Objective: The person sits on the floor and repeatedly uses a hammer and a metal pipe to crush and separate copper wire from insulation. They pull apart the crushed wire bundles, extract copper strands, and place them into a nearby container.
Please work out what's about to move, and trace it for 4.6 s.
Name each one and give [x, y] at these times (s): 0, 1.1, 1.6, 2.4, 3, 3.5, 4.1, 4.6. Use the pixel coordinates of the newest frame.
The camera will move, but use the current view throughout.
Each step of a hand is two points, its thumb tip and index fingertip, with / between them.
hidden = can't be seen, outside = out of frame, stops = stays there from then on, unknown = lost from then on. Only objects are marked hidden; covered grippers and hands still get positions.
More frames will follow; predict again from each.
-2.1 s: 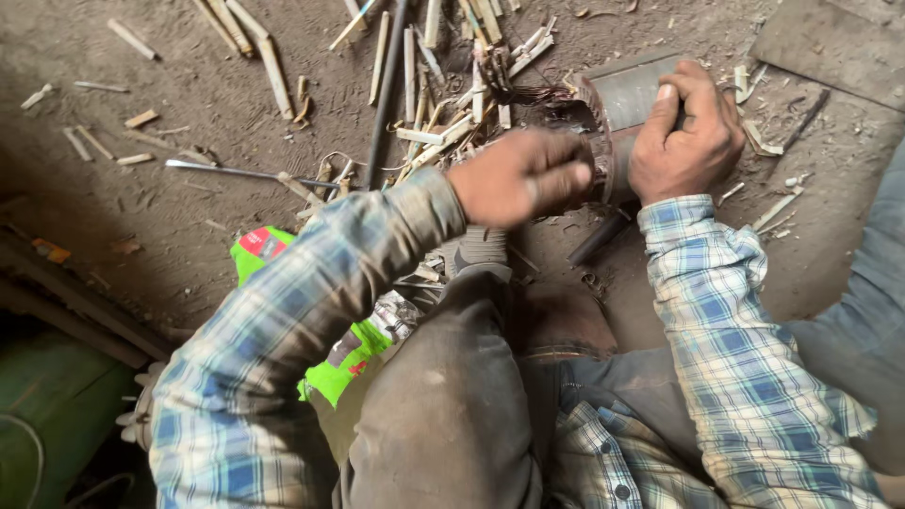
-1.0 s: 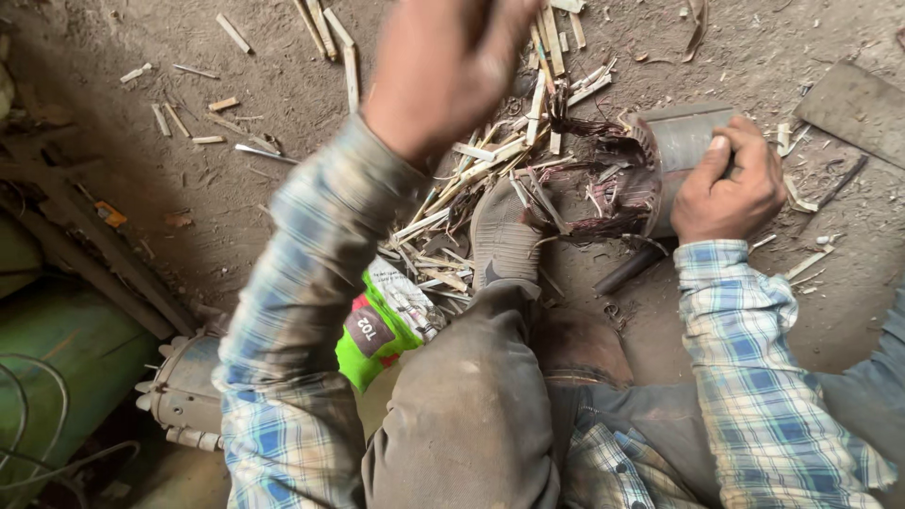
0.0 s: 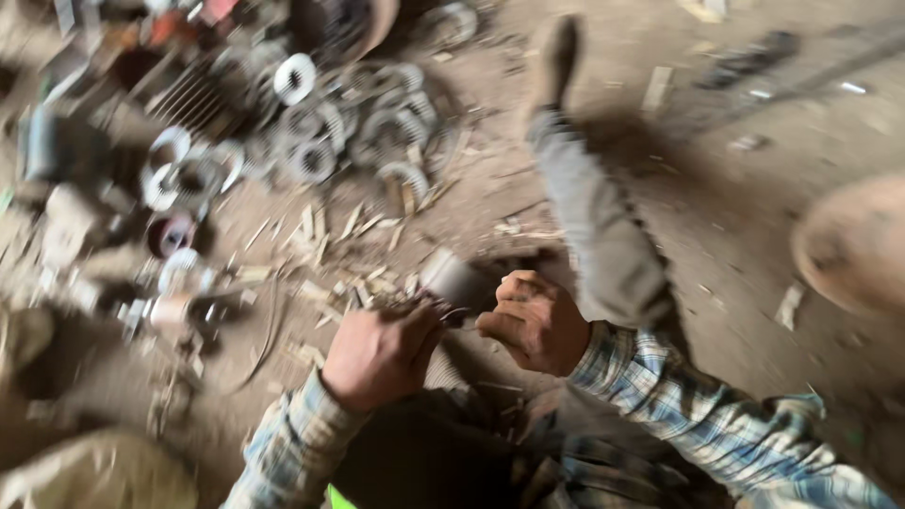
thin steel rod with a socket end: hidden [340, 416] [363, 409] [435, 348] [502, 292] [521, 272] [511, 284] [516, 296]
left hand: [442, 332]/[436, 325] [311, 429]/[306, 423] [371, 388]/[370, 384] [390, 320]/[391, 310] [422, 310]/[417, 299] [431, 289]/[429, 298] [439, 300]/[442, 312] [452, 317]/[459, 327]

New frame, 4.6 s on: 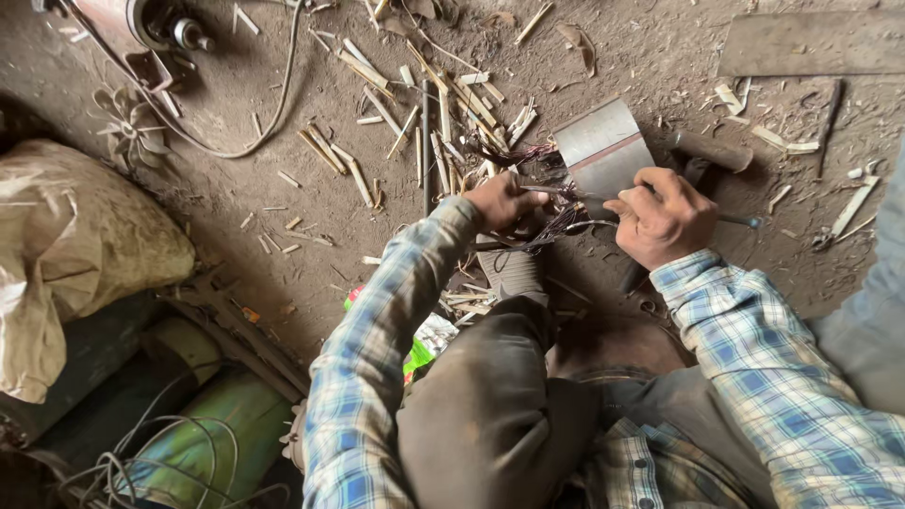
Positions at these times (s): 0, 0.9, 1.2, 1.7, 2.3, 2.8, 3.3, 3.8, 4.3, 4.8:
thin steel rod with a socket end: [641, 205] [663, 208] [656, 213] [654, 221] [645, 216] [644, 212] [648, 217] [653, 221] [645, 209] [654, 211]
left hand: [545, 200]/[543, 210] [551, 164]/[539, 166] [549, 167]/[538, 179] [543, 192]/[540, 212] [496, 204]/[485, 198] [509, 193]/[538, 136] [536, 186]/[523, 176] [549, 175]/[537, 186] [539, 194]/[552, 155] [530, 178]/[527, 161]
right hand: [609, 197]/[629, 201] [599, 195]/[611, 201] [599, 201]/[619, 210] [605, 203]/[624, 208] [595, 196]/[608, 209] [592, 195]/[608, 204] [605, 197]/[613, 209] [612, 201]/[615, 213] [597, 190]/[603, 198] [607, 195]/[607, 202]

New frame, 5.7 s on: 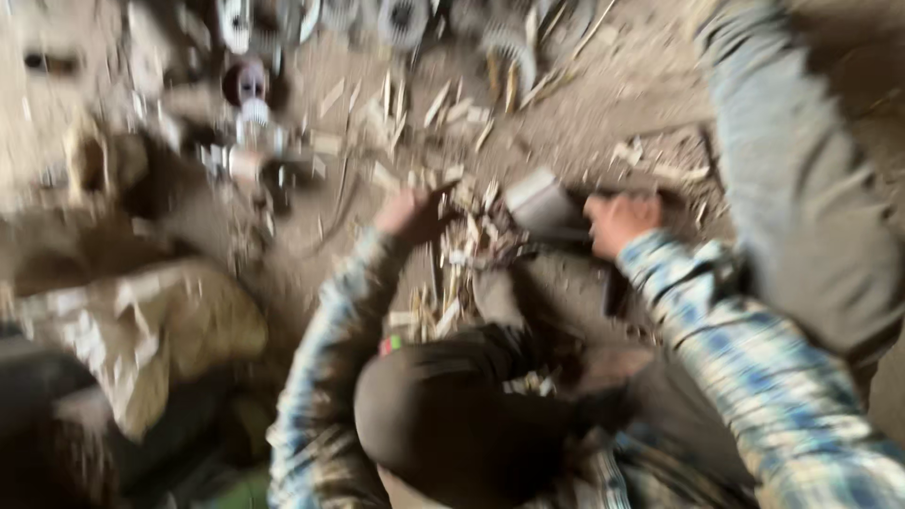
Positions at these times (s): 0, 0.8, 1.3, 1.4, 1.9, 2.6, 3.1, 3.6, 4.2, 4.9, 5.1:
thin steel rod with a socket end: hidden [601, 275] [576, 215] [569, 199] [552, 195] [530, 190] [534, 197] [500, 211] [509, 212] [521, 204] [533, 209]
hammer with a dark handle: [622, 269] [622, 269] [622, 269] [622, 269] [622, 269] [642, 236] [672, 187] [688, 202] [671, 218] [692, 199] [567, 285]
left hand: [467, 213]/[462, 178] [507, 253]/[487, 232] [541, 260]/[534, 192] [551, 245]/[542, 183] [536, 207]/[522, 228] [561, 188]/[543, 210] [565, 202]/[553, 207] [539, 200]/[522, 217] [541, 203]/[528, 216] [548, 201]/[535, 220] [551, 204]/[534, 218]
right hand: [598, 231]/[594, 216] [600, 280]/[590, 264] [563, 213]/[551, 191] [555, 213]/[553, 174] [627, 188]/[644, 170] [614, 214]/[622, 215] [633, 194]/[650, 176] [670, 194]/[718, 156] [639, 209]/[683, 169] [649, 190]/[693, 162] [571, 229]/[583, 220]

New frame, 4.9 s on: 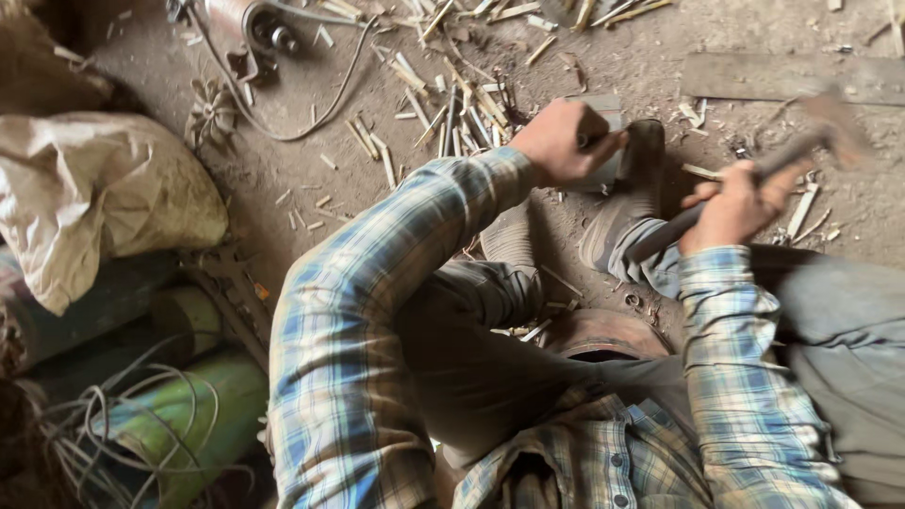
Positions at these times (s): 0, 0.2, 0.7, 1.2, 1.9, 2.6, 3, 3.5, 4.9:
grey cylindrical motor stator with copper windings: [594, 146] [594, 146] [594, 146] [594, 146] [594, 146] [594, 146] [594, 146] [594, 146] [577, 138]
thin steel rod with a socket end: [584, 140] [596, 149] [576, 138] [559, 124] [549, 99] [544, 112] [540, 114] [509, 70] hidden
hammer with a dark handle: [756, 181] [588, 242] [700, 200] [704, 183] [680, 192] [632, 191] [637, 159] [493, 245] [683, 183]
left hand: [619, 143]/[592, 163] [622, 148]/[591, 161] [611, 143]/[591, 147] [595, 127]/[565, 148] [592, 104]/[563, 122] [581, 116]/[548, 132] [573, 124]/[539, 138] [553, 70]/[516, 87] [429, 129]/[429, 134]
right hand: [730, 159]/[783, 140] [627, 183]/[631, 176] [655, 182]/[692, 164] [685, 164]/[728, 148] [664, 168]/[718, 153] [620, 166]/[670, 135] [625, 145]/[657, 111] [475, 242]/[470, 195] [548, 137]/[554, 114]

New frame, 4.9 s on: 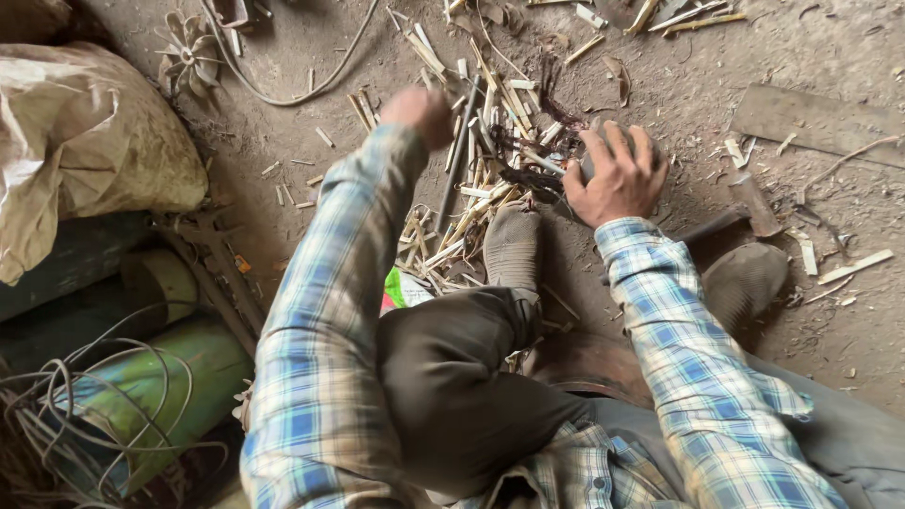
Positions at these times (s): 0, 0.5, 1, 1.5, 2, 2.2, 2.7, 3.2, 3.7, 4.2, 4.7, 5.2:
grey cylindrical motor stator with copper windings: [608, 167] [610, 175] [610, 172] [615, 176] [617, 183] [617, 181] [621, 179] [612, 177] [612, 221] stops
copper wire bundle with a pale insulation strip: hidden hidden hidden [545, 192] [484, 149] [482, 145] [473, 126] [461, 159] [393, 329] outside outside outside
left hand: [443, 126]/[442, 130] [484, 113]/[485, 118] [560, 213]/[550, 211] [559, 208]/[541, 215] [467, 136]/[458, 142] [477, 136]/[471, 146] [474, 111]/[488, 114] [347, 357]/[367, 341] [211, 271]/[370, 257] outside [873, 22]/[876, 28] outside
right hand: [576, 158]/[587, 132] [575, 182]/[583, 161] [583, 184]/[590, 162] [591, 185]/[596, 163] [591, 200]/[594, 176] [592, 200]/[594, 177] [593, 187]/[596, 168] [587, 162]/[588, 144] outside [850, 270]/outside outside outside

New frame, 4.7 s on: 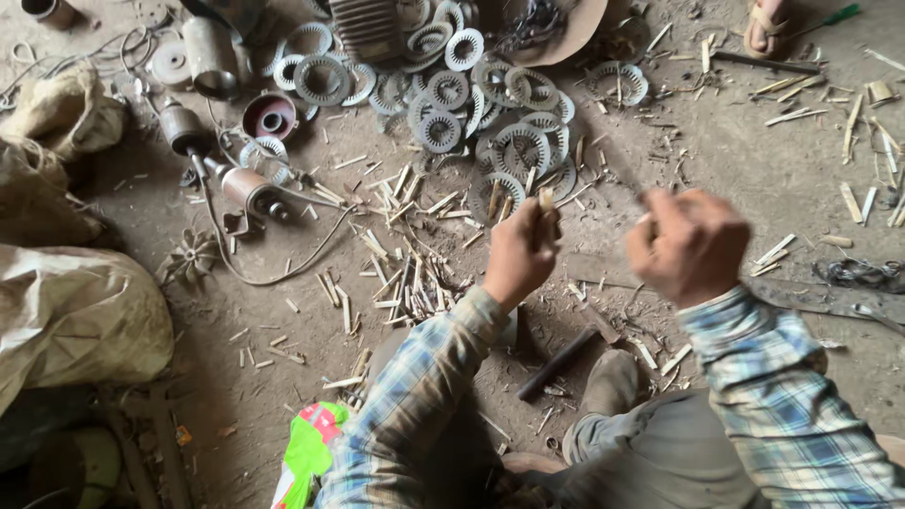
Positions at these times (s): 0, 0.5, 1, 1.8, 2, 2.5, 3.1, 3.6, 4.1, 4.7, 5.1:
hammer with a dark handle: [566, 358] [566, 358] [566, 358] [566, 358] [566, 358] [566, 358] [566, 358] [566, 362] [572, 356] [555, 335] [549, 320]
copper wire bundle with a pale insulation strip: [629, 181] [602, 235] [575, 247] [640, 258] [631, 268] [590, 269] [485, 306] [480, 332] [486, 329] [488, 322] [489, 320]
left hand: [554, 216]/[559, 218] [574, 244]/[579, 209] [559, 245]/[565, 233] [552, 325]/[559, 299] [537, 325]/[545, 297] [564, 332]/[518, 271] [483, 315]/[477, 308] [476, 334]/[469, 333] [483, 330]/[472, 329] stops
right hand: [651, 209]/[648, 208] [631, 251]/[620, 220] [602, 281]/[600, 245] [598, 263]/[602, 255] [590, 265]/[591, 261] [554, 275]/[553, 267] [595, 275]/[599, 278] [548, 347]/[574, 342] [551, 346]/[565, 352] [543, 337]/[556, 312] [544, 336]/[553, 307]

